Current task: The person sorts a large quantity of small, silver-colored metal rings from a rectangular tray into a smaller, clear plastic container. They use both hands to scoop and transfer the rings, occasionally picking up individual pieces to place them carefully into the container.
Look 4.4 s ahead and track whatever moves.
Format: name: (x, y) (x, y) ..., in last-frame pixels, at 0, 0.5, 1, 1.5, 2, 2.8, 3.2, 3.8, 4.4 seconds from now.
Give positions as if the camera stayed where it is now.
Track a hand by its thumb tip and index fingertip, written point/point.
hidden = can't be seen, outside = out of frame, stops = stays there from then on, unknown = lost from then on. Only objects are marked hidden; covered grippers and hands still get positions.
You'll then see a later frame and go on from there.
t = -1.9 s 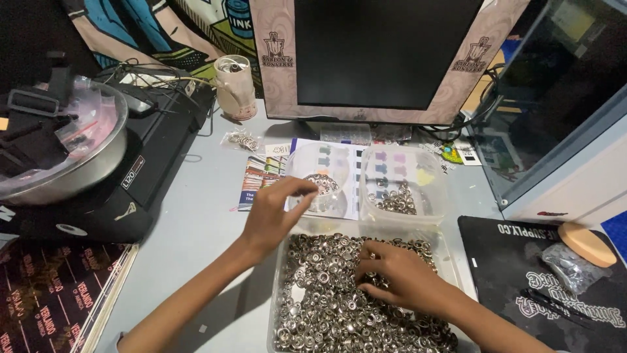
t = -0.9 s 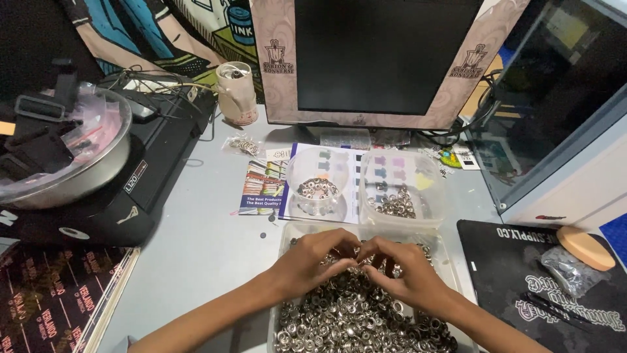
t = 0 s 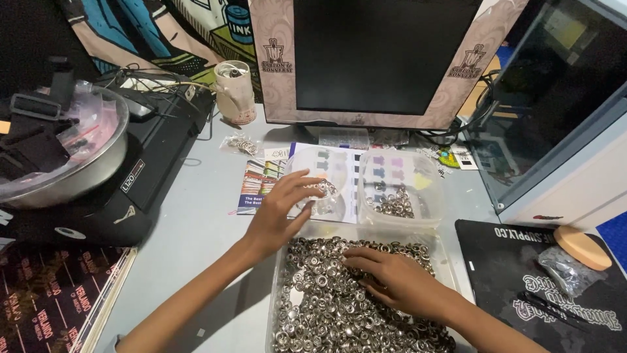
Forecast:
left hand: (314, 206)/(323, 194) (346, 264)/(353, 256) (341, 282)/(348, 262) (339, 257)/(339, 259) (317, 206)/(318, 193) (340, 282)/(343, 266) (334, 282)/(339, 275) (331, 282)/(337, 275) (319, 267)/(339, 273)
right hand: (363, 284)/(340, 264) (362, 289)/(355, 284) (361, 274)/(352, 271) (364, 272)/(350, 266) (354, 286)/(348, 281) (410, 311)/(389, 319) (387, 268)/(372, 253) (381, 263)/(364, 251) (391, 234)/(385, 224)

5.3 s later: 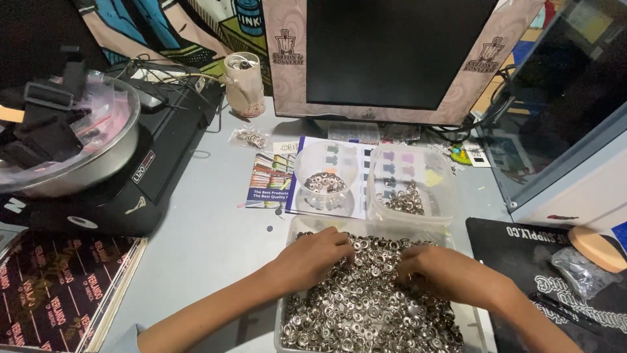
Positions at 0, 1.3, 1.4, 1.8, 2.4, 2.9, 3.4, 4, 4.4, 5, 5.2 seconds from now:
left hand: (320, 254)/(347, 260) (334, 259)/(354, 256) (332, 264)/(352, 261) (344, 266)/(344, 264) (337, 265)/(352, 259) (346, 271)/(352, 258) (345, 269)/(352, 258) (328, 258)/(352, 251) (335, 271)/(347, 264) (356, 266)/(364, 257) (358, 267)/(361, 246)
right hand: (411, 281)/(411, 290) (372, 262)/(364, 257) (370, 268)/(363, 256) (378, 255)/(374, 248) (410, 227)/(401, 211) (409, 275)/(401, 251) (378, 311)/(386, 299) (384, 271)/(357, 252) (379, 271)/(362, 262) (383, 269)/(361, 256) (375, 266)/(364, 253)

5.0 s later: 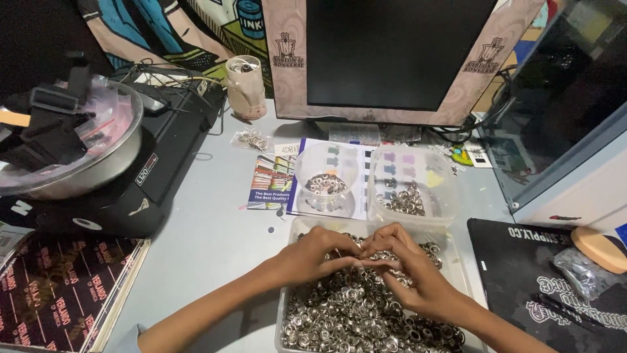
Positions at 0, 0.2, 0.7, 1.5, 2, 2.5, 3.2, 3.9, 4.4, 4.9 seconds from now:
left hand: (356, 266)/(364, 258) (358, 267)/(361, 246) (360, 278)/(361, 243) (349, 279)/(356, 272) (349, 267)/(359, 262) (350, 265)/(354, 258) (336, 264)/(358, 260) (344, 284)/(350, 280) (355, 288)/(360, 272) (356, 272)/(361, 265)
right hand: (383, 270)/(361, 257) (375, 267)/(364, 254) (385, 259)/(369, 253) (384, 272)/(376, 266) (380, 249)/(373, 243) (421, 208)/(418, 195) (377, 334)/(368, 325) (389, 264)/(380, 255) (376, 269)/(372, 266) (368, 273)/(362, 269)

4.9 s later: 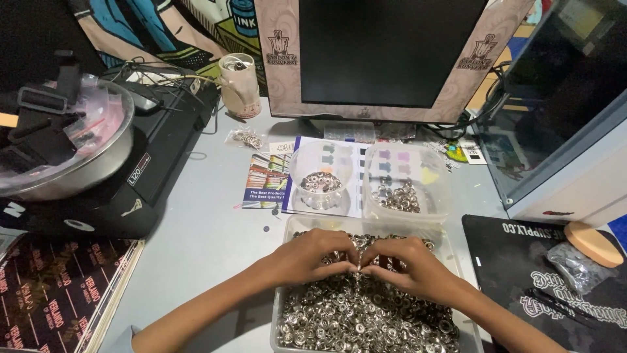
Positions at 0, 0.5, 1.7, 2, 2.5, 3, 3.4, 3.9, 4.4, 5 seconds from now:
round clear plastic cup: (320, 176) (320, 176) (321, 177) (334, 172) (346, 178) (342, 178) (339, 177) (310, 177) (308, 171) (316, 176)
left hand: (351, 270)/(356, 264) (323, 200)/(322, 194) (310, 193)/(303, 188) (317, 199)/(314, 191) (326, 208)/(323, 199) (323, 209)/(322, 201) (321, 208)/(319, 198) (298, 179)/(291, 172) (297, 184)/(289, 177) (310, 193)/(303, 180)
right hand: (363, 271)/(357, 268) (378, 257)/(368, 245) (371, 259)/(366, 258) (414, 217)/(404, 212) (405, 213)/(394, 207) (335, 204)/(334, 203) (334, 199)/(332, 195) (411, 174)/(408, 174) (411, 192)/(397, 177) (403, 191)/(394, 171)

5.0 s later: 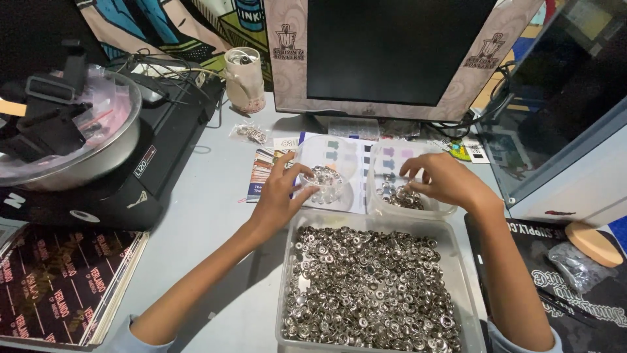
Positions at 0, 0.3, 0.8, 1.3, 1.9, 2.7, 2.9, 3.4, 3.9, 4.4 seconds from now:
left hand: (317, 188)/(310, 176) (333, 193)/(325, 170) (351, 262)/(352, 254) (342, 271)/(348, 257) (344, 269)/(346, 262) (350, 227)/(344, 212) (354, 243)/(353, 226) (333, 247)/(345, 236) (342, 251)/(346, 239) (331, 258)/(339, 252)
right hand: (409, 188)/(400, 169) (432, 184)/(442, 144) (451, 173)/(444, 141) (436, 176)/(443, 146) (433, 184)/(436, 150) (357, 232)/(348, 221) (387, 207)/(383, 197) (392, 216)/(387, 212) (380, 327)/(360, 326) (405, 251)/(401, 255)

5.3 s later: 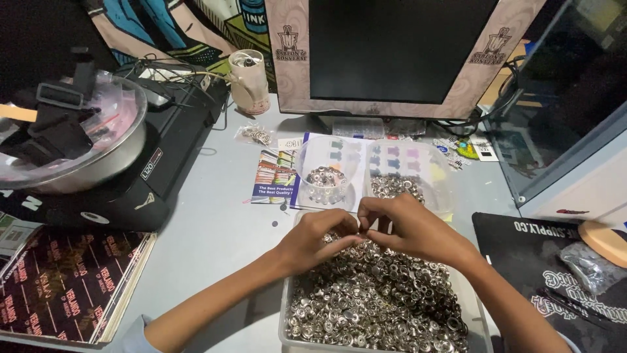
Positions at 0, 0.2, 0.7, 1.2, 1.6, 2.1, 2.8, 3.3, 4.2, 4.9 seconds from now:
left hand: (359, 240)/(357, 231) (350, 226)/(350, 220) (312, 182)/(318, 174) (347, 226)/(353, 215) (350, 258)/(355, 233) (346, 235)/(347, 226) (346, 228)/(359, 227) (370, 328)/(330, 281) (373, 278)/(365, 246) (368, 257)/(369, 252)
right hand: (369, 235)/(359, 229) (363, 230)/(356, 224) (369, 250)/(362, 248) (370, 253)/(364, 250) (363, 256)/(359, 252) (358, 238)/(352, 227) (381, 271)/(367, 258) (421, 310)/(409, 280) (368, 257)/(370, 254) (385, 264)/(377, 255)

